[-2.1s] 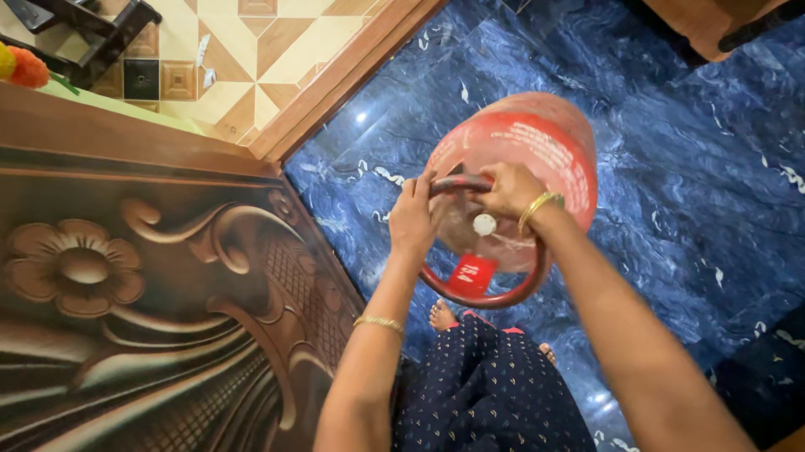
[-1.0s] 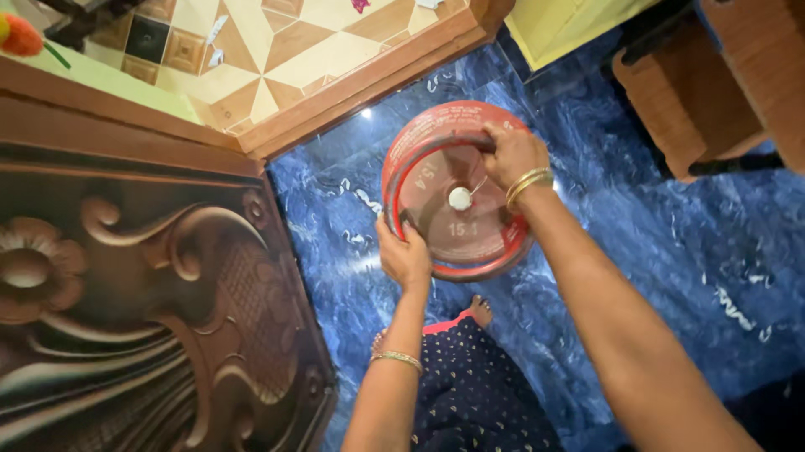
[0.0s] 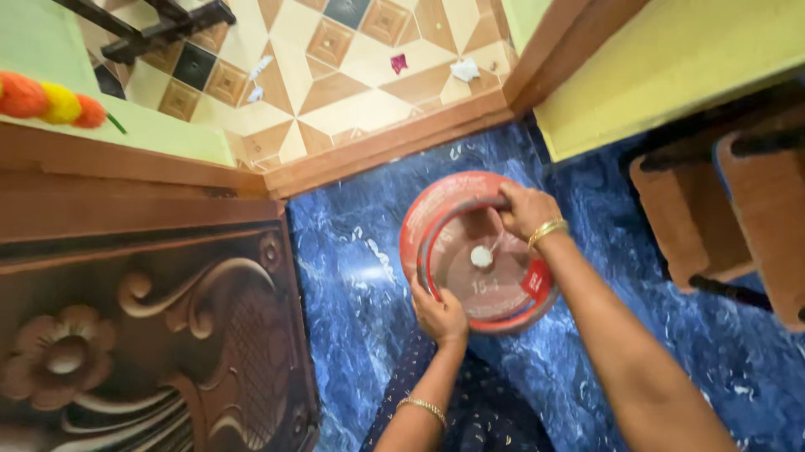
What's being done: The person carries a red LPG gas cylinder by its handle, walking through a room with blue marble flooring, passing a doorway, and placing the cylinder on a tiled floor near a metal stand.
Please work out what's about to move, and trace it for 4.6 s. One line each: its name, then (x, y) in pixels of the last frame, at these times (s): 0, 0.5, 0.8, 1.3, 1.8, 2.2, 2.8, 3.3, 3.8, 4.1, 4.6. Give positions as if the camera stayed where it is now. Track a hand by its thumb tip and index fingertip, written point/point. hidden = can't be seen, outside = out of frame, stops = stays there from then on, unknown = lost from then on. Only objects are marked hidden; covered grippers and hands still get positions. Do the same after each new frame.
red LPG gas cylinder: (478, 252) (476, 251) (478, 262) (485, 266) (485, 266) (477, 250) (404, 211) (375, 226) (376, 248) (384, 253) (378, 241)
left hand: (437, 287)/(414, 271) (447, 277)/(412, 270) (539, 269)/(520, 246) (658, 291)/(701, 286) (547, 270)/(490, 257) (440, 239)/(426, 216) (345, 223)/(338, 219) (332, 288)/(324, 293) (365, 334)/(358, 345) (404, 346)/(404, 355) (421, 313)/(422, 321)
right hand: (496, 206)/(502, 196) (488, 211)/(494, 178) (501, 237)/(507, 211) (601, 97)/(599, 106) (545, 222)/(552, 211) (558, 217)/(542, 235) (430, 165)/(437, 190) (336, 218)/(357, 215) (326, 275)/(344, 261) (350, 303)/(350, 285) (348, 274)/(345, 255)

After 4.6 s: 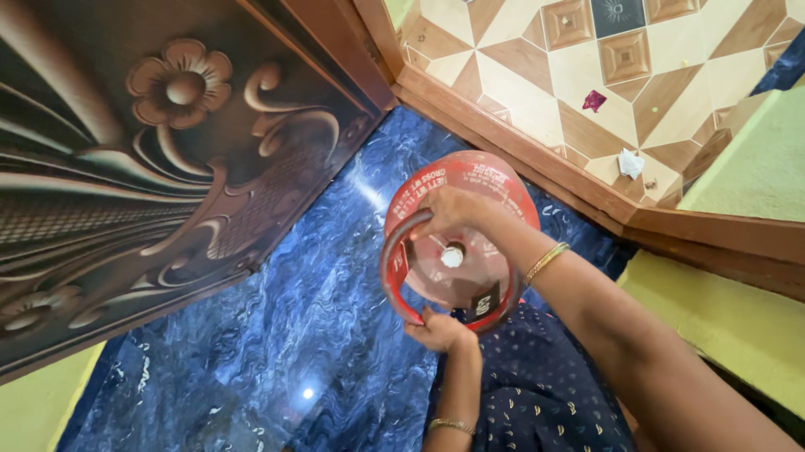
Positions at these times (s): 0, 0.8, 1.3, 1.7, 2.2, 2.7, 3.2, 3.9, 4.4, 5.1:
red LPG gas cylinder: (460, 241) (495, 198) (512, 183) (550, 160) (540, 162) (506, 163) (482, 178) (491, 181) (566, 88) (560, 52)
left hand: (422, 309)/(414, 313) (465, 261)/(468, 268) (483, 251)/(489, 265) (543, 210)/(545, 219) (553, 189)/(544, 195) (527, 189)/(523, 186) (479, 192)/(472, 196) (471, 228)/(464, 226) (548, 136)/(535, 139) (546, 50)/(538, 43)
right hand: (415, 240)/(423, 219) (480, 171)/(476, 160) (505, 156)/(510, 142) (605, 134)/(615, 131) (622, 189)/(621, 194) (548, 164)/(546, 136) (548, 172)/(552, 174) (542, 198)/(547, 199) (614, 154)/(608, 151) (595, 103)/(591, 113)

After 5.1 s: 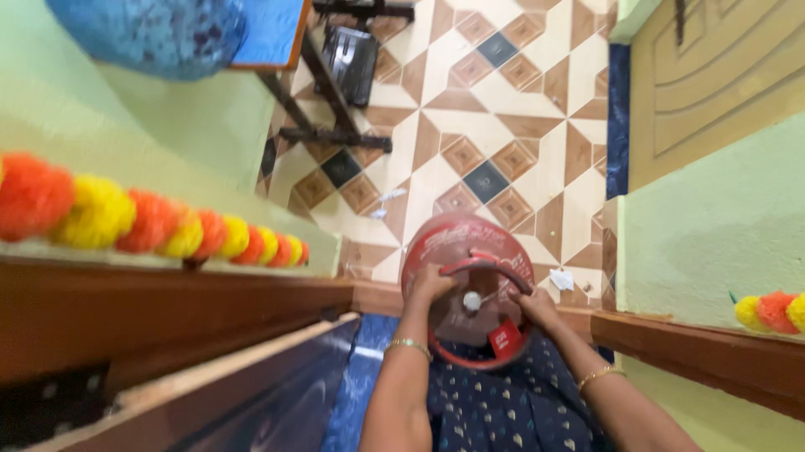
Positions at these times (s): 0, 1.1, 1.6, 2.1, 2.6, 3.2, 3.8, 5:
red LPG gas cylinder: (468, 286) (469, 224) (471, 218) (455, 177) (473, 170) (477, 173) (518, 142) (537, 106)
left hand: (458, 283)/(449, 274) (454, 188)/(449, 184) (454, 187)/(447, 190) (416, 162)/(410, 169) (439, 179)/(428, 186) (435, 189)/(433, 195) (503, 130)/(494, 136) (575, 95)/(577, 99)
right hand: (510, 291)/(512, 295) (507, 210)/(514, 220) (528, 241)/(517, 252) (497, 156)/(501, 162) (507, 130)/(512, 139) (490, 141)/(497, 140) (562, 120)/(567, 125) (559, 169)/(567, 173)

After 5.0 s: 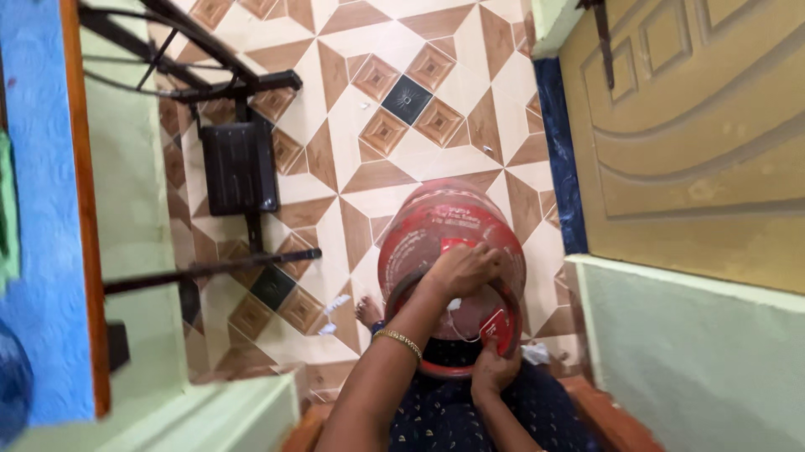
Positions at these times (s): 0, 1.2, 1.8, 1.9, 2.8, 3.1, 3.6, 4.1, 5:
red LPG gas cylinder: (453, 269) (364, 195) (378, 180) (385, 177) (419, 135) (424, 136) (407, 130) (366, 78) (340, 47)
left hand: (489, 277)/(494, 275) (314, 202)/(310, 192) (373, 228)/(365, 225) (385, 221)/(377, 219) (425, 138)/(415, 126) (441, 132)/(440, 122) (410, 129)/(421, 114) (344, 36)/(352, 26) (307, 88)/(296, 88)
right hand: (497, 336)/(508, 333) (376, 203)/(370, 175) (382, 158)/(377, 145) (386, 150)/(383, 138) (486, 117)/(490, 114) (490, 185)/(489, 182) (413, 205)/(421, 201) (381, 128)/(404, 122) (344, 15)/(344, 9)

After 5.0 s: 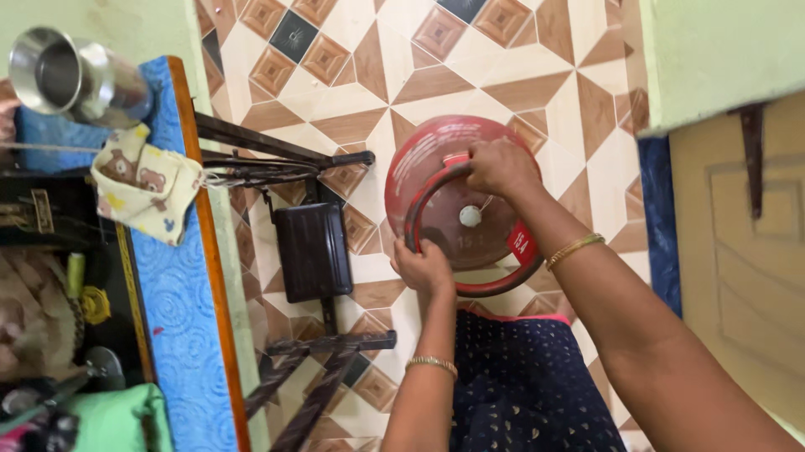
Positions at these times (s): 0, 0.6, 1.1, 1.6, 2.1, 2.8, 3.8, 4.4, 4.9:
red LPG gas cylinder: (465, 202) (471, 174) (485, 138) (506, 132) (510, 141) (454, 92) (387, 58) (368, 34) outside
left hand: (423, 242)/(409, 238) (476, 223)/(460, 221) (492, 159)/(477, 165) (521, 140)/(510, 123) (564, 168)/(572, 160) (475, 58)/(473, 63) (369, 126)/(347, 107) (384, 91)/(366, 94) (362, 33)/(349, 37)
right hand: (476, 176)/(473, 162) (454, 139)/(454, 127) (487, 78)/(500, 71) (572, 110)/(588, 115) (549, 233)/(548, 234) (443, 175)/(444, 175) (403, 27)/(402, 19) (335, 24)/(328, 24) outside

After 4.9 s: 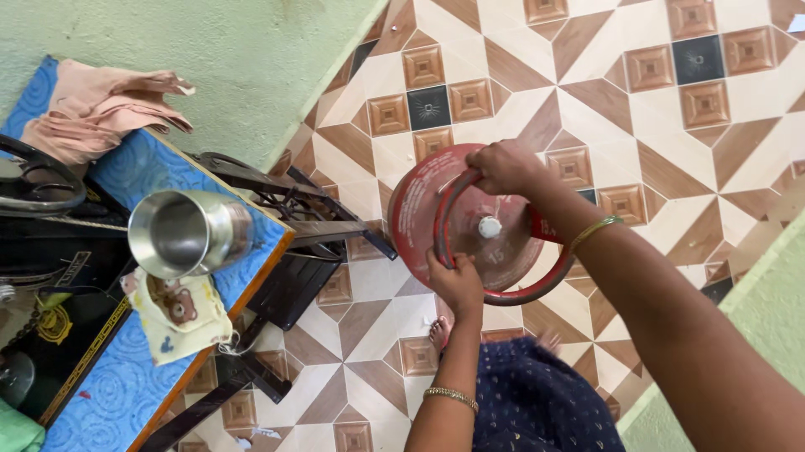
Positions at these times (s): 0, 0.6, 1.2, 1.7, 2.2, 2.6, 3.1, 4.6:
red LPG gas cylinder: (475, 222) (514, 194) (535, 186) (544, 164) (520, 139) (459, 106) (445, 101) (367, 52)
left hand: (457, 255)/(445, 244) (528, 213)/(500, 199) (560, 228)/(533, 197) (541, 173)/(524, 174) (490, 119)/(483, 108) (398, 105)/(391, 111) (418, 191)/(421, 199) (392, 94)/(390, 104)
right hand: (475, 181)/(479, 173) (561, 148)/(569, 141) (625, 179)/(630, 174) (607, 198)/(605, 201) (564, 174)/(564, 183) (483, 96)/(493, 97) (431, 108)/(422, 96) (310, 70)/(307, 76)

